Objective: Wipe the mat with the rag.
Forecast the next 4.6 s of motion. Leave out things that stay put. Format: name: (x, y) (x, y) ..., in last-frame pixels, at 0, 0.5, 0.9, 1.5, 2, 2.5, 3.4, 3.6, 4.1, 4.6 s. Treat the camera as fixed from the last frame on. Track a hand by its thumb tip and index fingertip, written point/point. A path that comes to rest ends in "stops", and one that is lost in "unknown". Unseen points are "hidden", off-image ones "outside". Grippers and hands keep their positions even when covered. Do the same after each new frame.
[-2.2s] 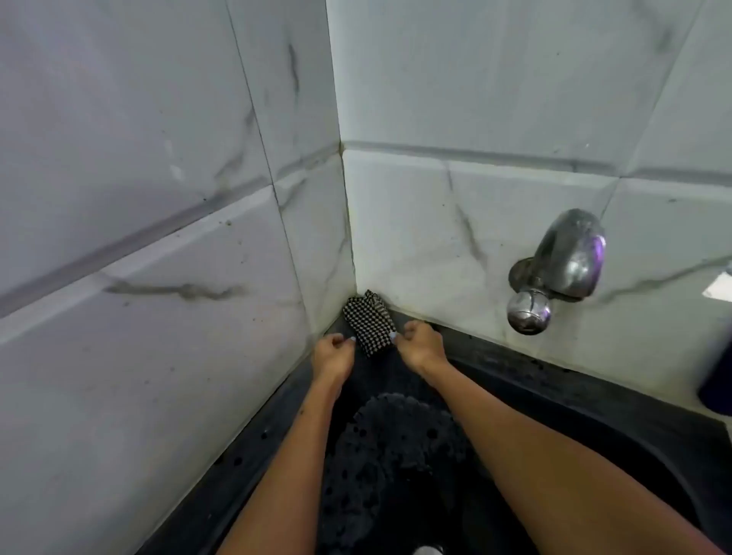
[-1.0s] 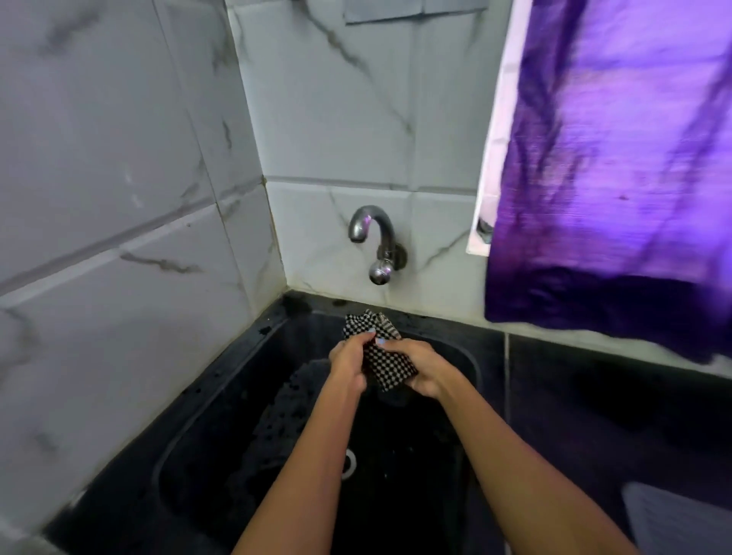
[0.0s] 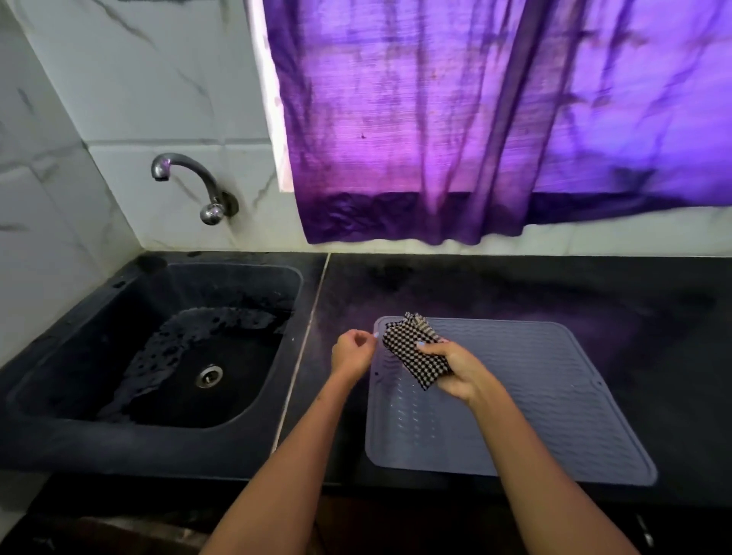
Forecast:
black-and-white checkered rag: (415, 348) (391, 349) (390, 348) (394, 341) (403, 315) (420, 320) (440, 306) (434, 323) (461, 310) (469, 318)
left hand: (377, 334)/(372, 340) (373, 366)/(372, 339) (370, 365)/(371, 337) (370, 362)/(370, 334) stops
right hand: (413, 349)/(407, 337) (388, 375)/(393, 343) (388, 373)/(388, 345) (387, 367)/(394, 334) (407, 336)/(403, 314) (425, 316)/(423, 308) (446, 328)/(443, 307) (443, 346)/(436, 316) (470, 330)/(468, 309) (470, 326)/(468, 317)

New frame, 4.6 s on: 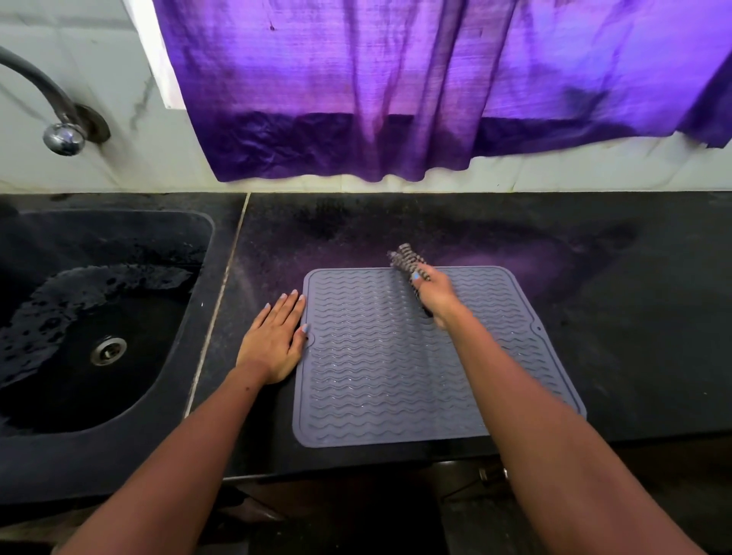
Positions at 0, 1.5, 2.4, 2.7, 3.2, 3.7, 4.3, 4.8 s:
black-and-white checkered rag: (411, 267) (491, 259) (511, 289) (506, 288) (481, 295) (473, 273) (429, 293) (395, 306)
right hand: (412, 276)/(410, 265) (490, 261)/(491, 253) (510, 305)/(512, 292) (503, 307)/(506, 289) (469, 314)/(483, 292) (474, 289)/(472, 280) (432, 305)/(429, 296) (385, 334)/(396, 301)

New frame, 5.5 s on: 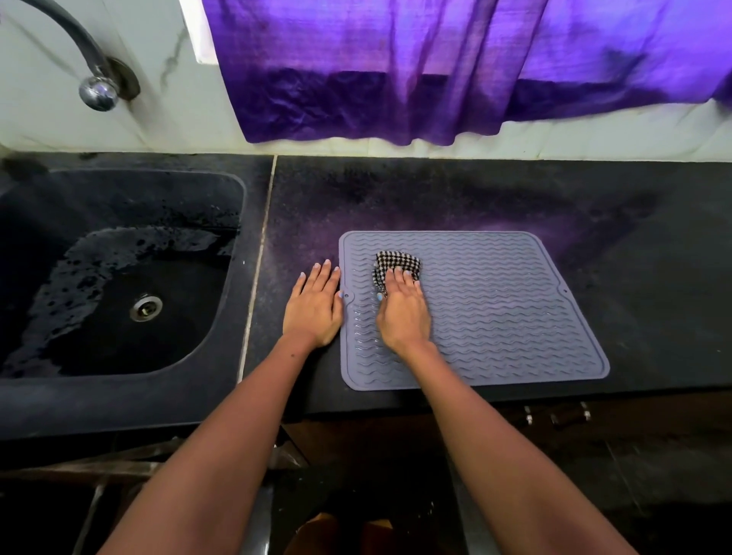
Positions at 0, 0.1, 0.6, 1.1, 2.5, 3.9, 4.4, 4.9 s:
black-and-white checkered rag: (396, 269) (395, 269) (370, 280) (370, 272) (400, 309) (442, 303) (452, 312) (507, 287)
left hand: (339, 292)/(334, 265) (339, 293)/(335, 265) (336, 293)/(334, 266) (336, 297)/(334, 269) (339, 309)/(331, 282) (349, 311)/(330, 283) stops
right hand: (387, 295)/(395, 264) (389, 293)/(391, 262) (355, 308)/(365, 277) (377, 287)/(373, 270) (407, 310)/(399, 291) (450, 319)/(443, 297) (444, 341)/(453, 305) (500, 311)/(506, 285)

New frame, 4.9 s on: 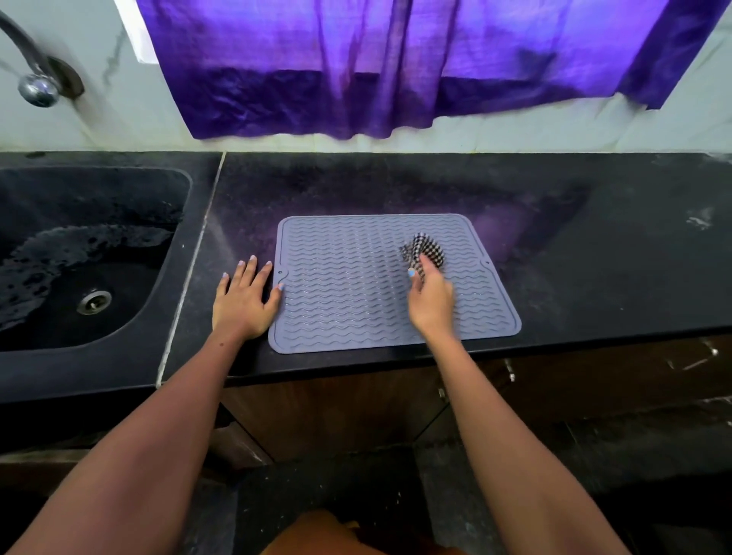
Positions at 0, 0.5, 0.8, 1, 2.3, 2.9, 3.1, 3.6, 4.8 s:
black-and-white checkered rag: (422, 253) (408, 270) (433, 272) (427, 273) (476, 272) (512, 259) (491, 278) (522, 269) (477, 236)
right hand: (415, 275)/(423, 253) (417, 282)/(415, 266) (424, 291)/(432, 266) (412, 300)/(427, 268) (463, 296)/(471, 270) (502, 279)/(506, 259) (479, 300)/(489, 274) (513, 286)/(520, 269) (482, 241)/(482, 240)

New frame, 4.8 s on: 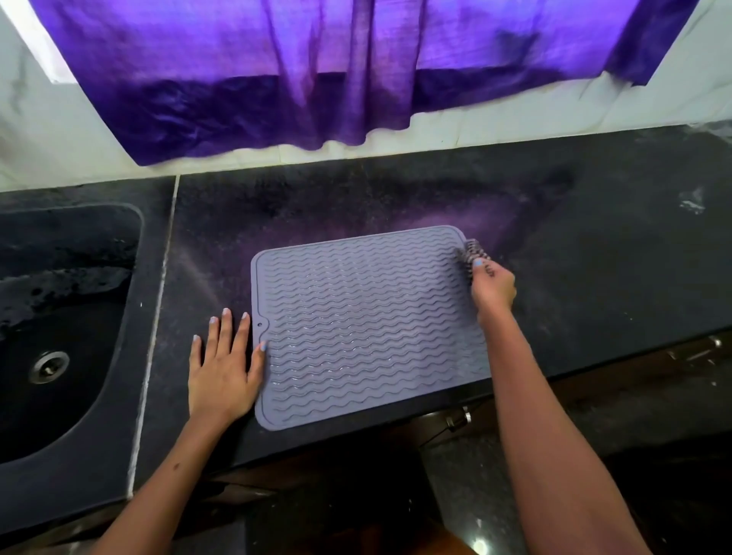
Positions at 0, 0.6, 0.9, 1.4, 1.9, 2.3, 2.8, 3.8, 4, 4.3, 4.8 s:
black-and-white checkered rag: (475, 256) (445, 243) (446, 220) (436, 230) (383, 238) (371, 224) (347, 247) (292, 250) (276, 281) (276, 280) (274, 304)
left hand: (261, 343)/(241, 313) (252, 299)/(239, 277) (252, 298)/(240, 276) (253, 299)/(242, 278) (253, 297)/(242, 277) (251, 299)/(241, 276) (253, 297)/(242, 276) (247, 309)/(240, 281) stops
right hand: (481, 263)/(479, 259) (445, 260)/(443, 245) (447, 235)/(449, 224) (434, 227)/(430, 222) (377, 262)/(386, 234) (363, 244)/(369, 225) (341, 265)/(344, 246) (288, 269)/(288, 251) (274, 314)/(272, 275) (269, 310)/(266, 278) (269, 336)/(269, 296)

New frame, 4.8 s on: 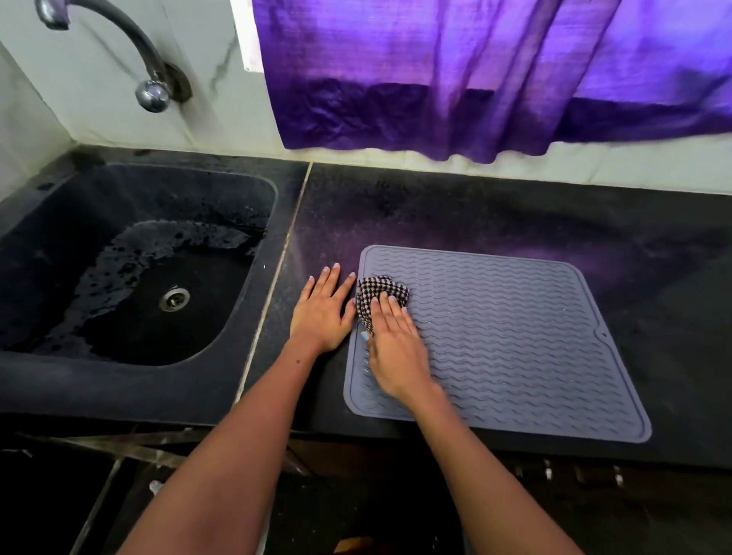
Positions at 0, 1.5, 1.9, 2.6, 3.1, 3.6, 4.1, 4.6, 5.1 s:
black-and-white checkered rag: (381, 298) (426, 321) (451, 308) (485, 315) (482, 322) (514, 324) (563, 322) (541, 328) (579, 331)
right hand: (370, 326)/(377, 289) (434, 351)/(426, 312) (462, 316)/(456, 295) (491, 315)/(492, 298) (471, 348)/(478, 317) (497, 349)/(511, 321) (570, 321)/(569, 309) (532, 355)/(534, 324) (560, 352)/(571, 325)

